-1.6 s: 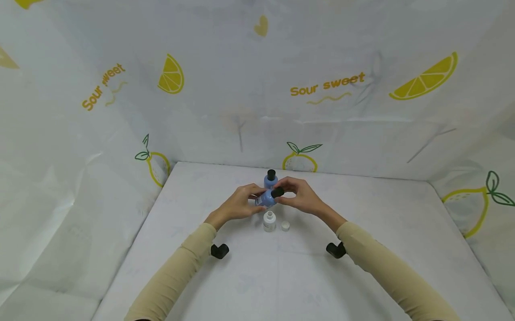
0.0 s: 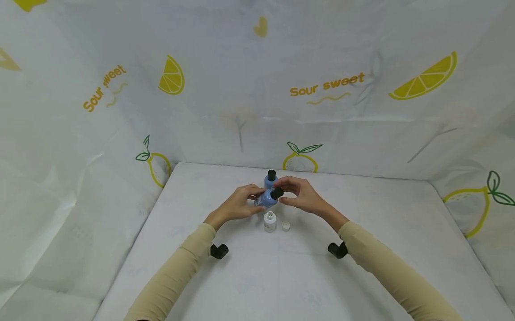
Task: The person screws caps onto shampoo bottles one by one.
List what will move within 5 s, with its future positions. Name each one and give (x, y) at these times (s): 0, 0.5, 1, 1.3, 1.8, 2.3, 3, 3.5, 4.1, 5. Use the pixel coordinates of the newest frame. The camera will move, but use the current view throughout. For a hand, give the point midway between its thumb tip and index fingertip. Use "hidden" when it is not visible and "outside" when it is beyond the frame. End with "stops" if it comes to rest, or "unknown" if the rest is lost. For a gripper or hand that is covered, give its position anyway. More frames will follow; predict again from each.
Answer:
left hand: (272, 201) (273, 202) (272, 202) (272, 202) (272, 202) (275, 202) (274, 202) (274, 203) (266, 212) (275, 224)
right hand: (282, 194) (282, 195) (281, 195) (281, 196) (281, 196) (283, 195) (297, 192) (300, 194) (297, 200) (292, 225)

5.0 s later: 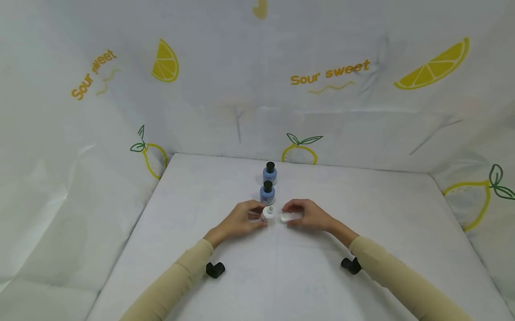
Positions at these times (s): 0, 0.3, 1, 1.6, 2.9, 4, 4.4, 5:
white bottle cap: (285, 217) (285, 217) (282, 202) stops
right hand: (291, 219) (290, 220) (288, 207) (284, 206) (281, 207) stops

